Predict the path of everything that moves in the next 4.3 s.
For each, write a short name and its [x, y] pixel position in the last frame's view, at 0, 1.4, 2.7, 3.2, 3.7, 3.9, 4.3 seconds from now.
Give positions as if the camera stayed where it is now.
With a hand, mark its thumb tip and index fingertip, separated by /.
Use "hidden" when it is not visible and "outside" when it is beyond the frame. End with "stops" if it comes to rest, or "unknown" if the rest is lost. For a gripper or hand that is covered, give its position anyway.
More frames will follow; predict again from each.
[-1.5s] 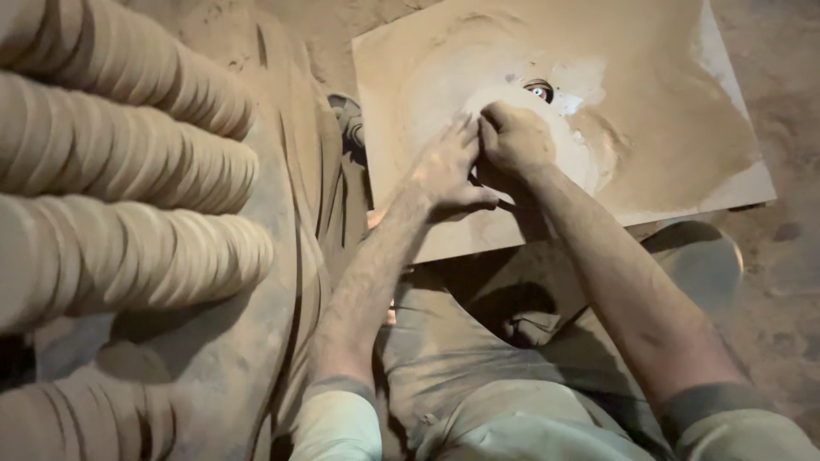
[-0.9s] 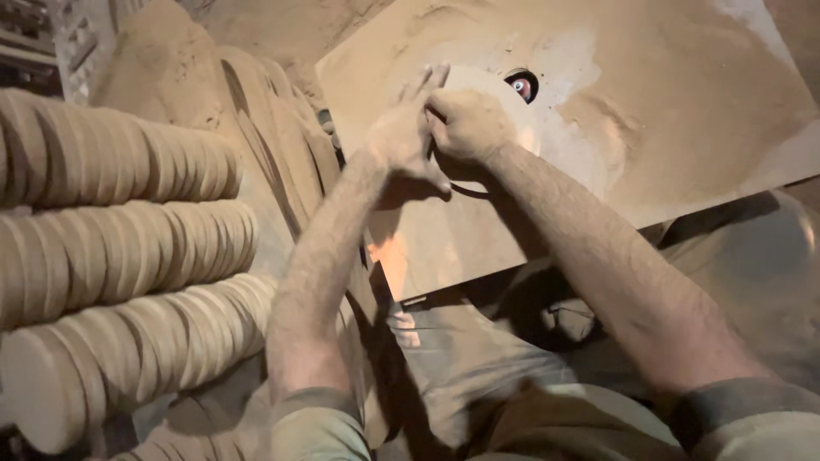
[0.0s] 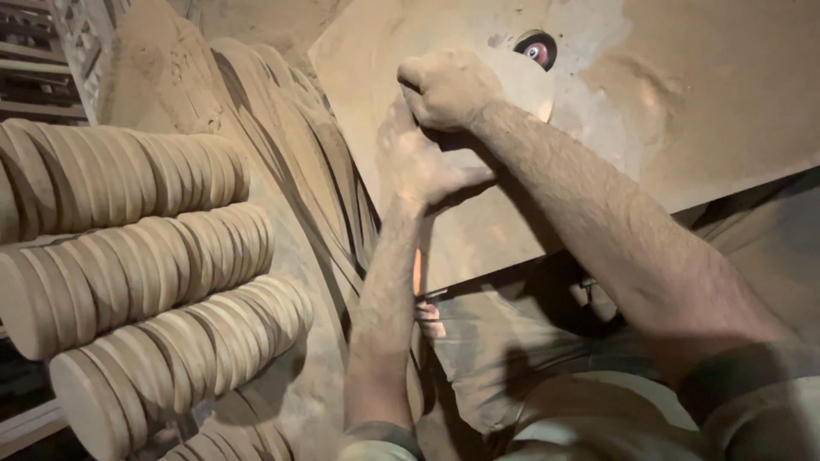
oval wooden disc: [484, 115] [503, 126] [465, 95] [482, 117] [481, 124] [489, 117] [470, 92]
left hand: [494, 160]/[428, 94] [522, 179]/[450, 119] [496, 155]/[448, 125] [500, 175]/[461, 150] [479, 209]/[464, 148] [508, 196]/[489, 149] [506, 148]/[488, 141]
right hand: [410, 90]/[412, 86] [474, 103]/[474, 99] unknown

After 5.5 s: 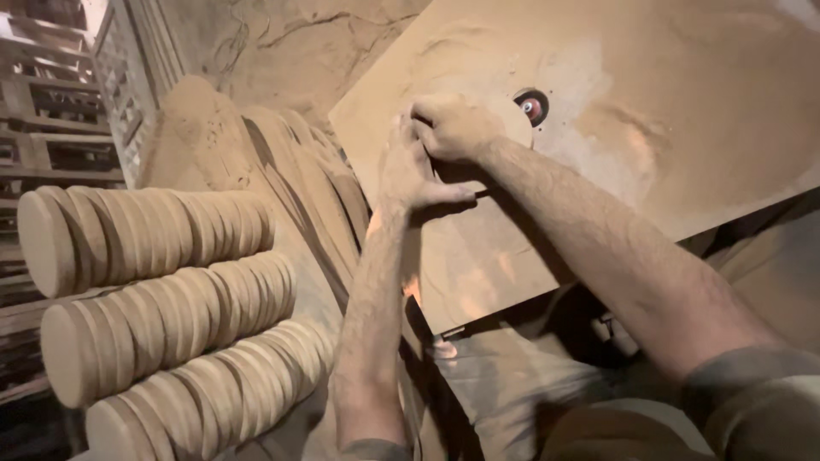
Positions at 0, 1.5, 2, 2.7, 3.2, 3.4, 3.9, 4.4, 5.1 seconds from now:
oval wooden disc: [471, 138] [479, 169] [464, 139] [474, 149] [469, 136] [461, 137] [456, 140] [456, 139] [469, 135]
left hand: [468, 196]/[446, 118] [488, 190]/[459, 149] [464, 164]/[449, 162] [465, 179]/[449, 169] [479, 212]/[442, 172] [486, 201]/[443, 171] [406, 159]/[398, 145] [398, 134]/[387, 105] [492, 225]/[459, 197]
right hand: [418, 121]/[412, 114] [443, 143]/[444, 136] [407, 115]/[411, 110] [436, 117]/[437, 110] [429, 116]/[448, 77] [418, 117]/[422, 92] [408, 125]/[397, 106] [397, 127]/[376, 93] [386, 120]/[366, 90]

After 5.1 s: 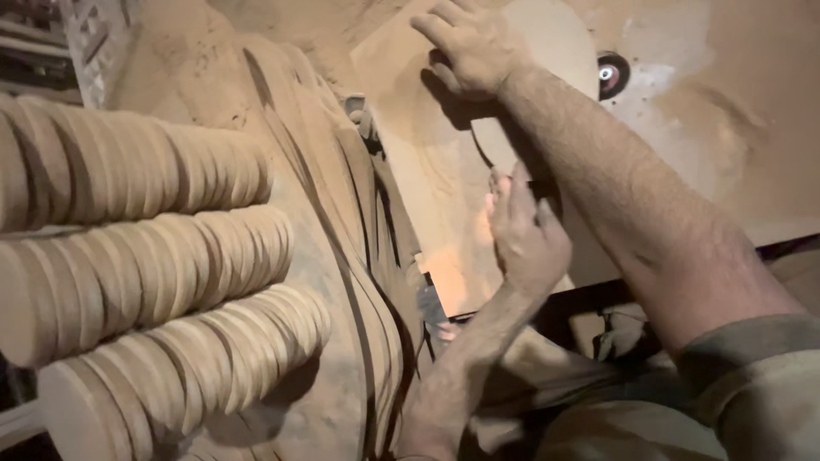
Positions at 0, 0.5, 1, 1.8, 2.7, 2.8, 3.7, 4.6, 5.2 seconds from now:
oval wooden disc: [536, 96] [462, 340] outside [117, 369] hidden hidden hidden hidden hidden
oval wooden disc: hidden outside outside outside outside outside outside [571, 369] [591, 248]
left hand: [541, 205]/[509, 167] [556, 360]/[527, 320] [416, 438]/[415, 408] [150, 348]/[168, 357] [249, 459]/outside [244, 460]/outside [458, 408]/[442, 375] [603, 224]/[611, 173] [595, 193]/[616, 151]
right hand: [437, 61]/[421, 19] [461, 197]/[454, 172] [615, 357]/[600, 339] [611, 271]/[625, 247] [644, 285]/[670, 275] [647, 282]/[682, 276] [587, 386]/[550, 338] [617, 273]/[629, 213] [580, 243]/[615, 163]

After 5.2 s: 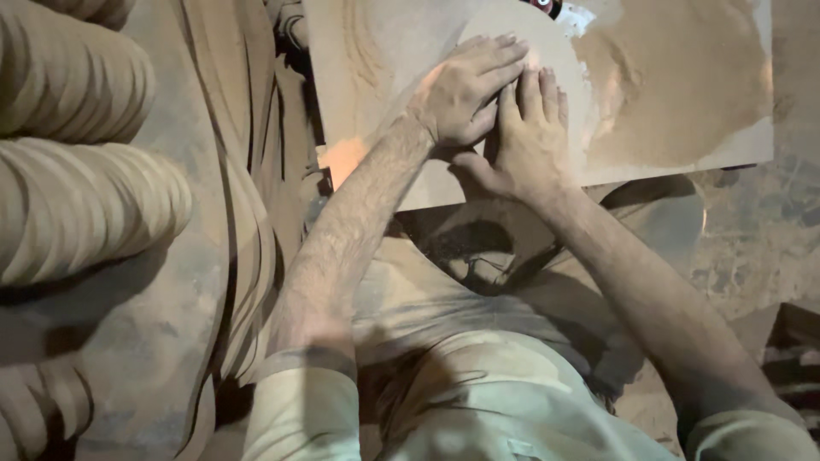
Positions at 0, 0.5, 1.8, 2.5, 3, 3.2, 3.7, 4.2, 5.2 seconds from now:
oval wooden disc: [523, 74] [518, 50] [475, 89] [507, 35] [532, 17] [556, 21] [543, 5] outside [546, 45]
left hand: [493, 103]/[521, 61] [486, 87]/[506, 50] [494, 65]/[494, 24] [497, 36]/outside [465, 58]/outside [450, 79]/outside [468, 81]/outside [488, 86]/outside [503, 97]/[453, 38]
right hand: [467, 155]/[516, 77] [471, 135]/[500, 68] [499, 124]/[497, 64] [501, 91]/[502, 37] [488, 1]/outside [489, 15]/[487, 9] [469, 19]/[469, 12] [466, 5]/[465, 2] [464, 29]/[466, 19]

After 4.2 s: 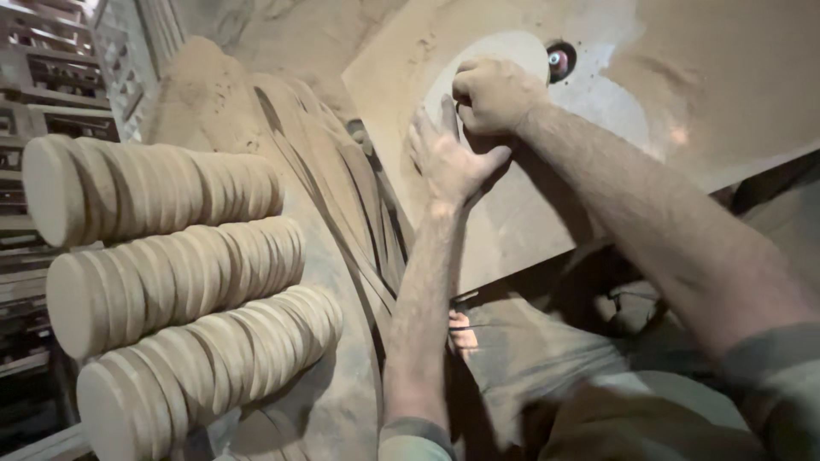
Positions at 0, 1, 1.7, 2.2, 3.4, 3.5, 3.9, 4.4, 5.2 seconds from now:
oval wooden disc: [487, 92] [507, 109] [509, 83] [488, 77] [522, 135] [515, 128] [493, 104] [475, 85] [527, 137]
left hand: [508, 154]/[445, 98] [529, 153]/[465, 133] [537, 151]/[509, 106] [506, 137]/[479, 127] [509, 212]/[508, 183] [509, 199]/[505, 178] [514, 162]/[502, 148] [503, 138]/[497, 147] [533, 196]/[514, 171]
right hand: [464, 107]/[463, 103] [472, 121]/[472, 112] [453, 99]/[455, 94] [454, 99]/[440, 91] [483, 129]/[470, 123] [476, 125]/[462, 119] [447, 104]/[435, 101] [433, 83]/[422, 78] [491, 123]/[483, 118]

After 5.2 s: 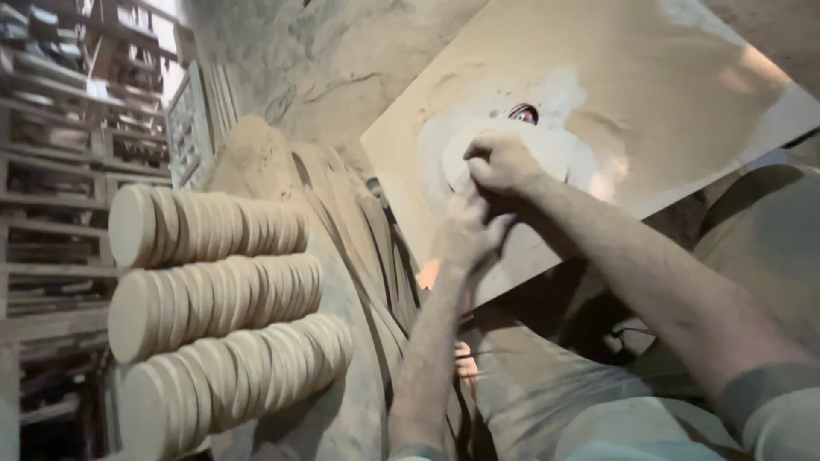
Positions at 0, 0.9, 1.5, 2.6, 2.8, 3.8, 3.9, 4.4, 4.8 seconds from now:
oval wooden disc: [505, 166] [470, 138] [468, 136] [478, 146] [474, 139] [491, 154] [492, 158] [483, 157] [463, 142]
left hand: [513, 216]/[495, 195] [482, 186]/[454, 138] [503, 183]/[445, 161] [512, 198]/[479, 161] [515, 187]/[477, 165] [520, 196]/[483, 163] [522, 204]/[490, 167] [510, 209]/[495, 191] [496, 172]/[483, 178]
right hand: [474, 157]/[469, 154] [420, 143]/[429, 144] [416, 134]/[429, 135] [436, 151]/[452, 155] [429, 143]/[446, 149] [452, 145]/[470, 155] [454, 149]/[470, 159] [441, 144]/[454, 151] [421, 128]/[434, 135]

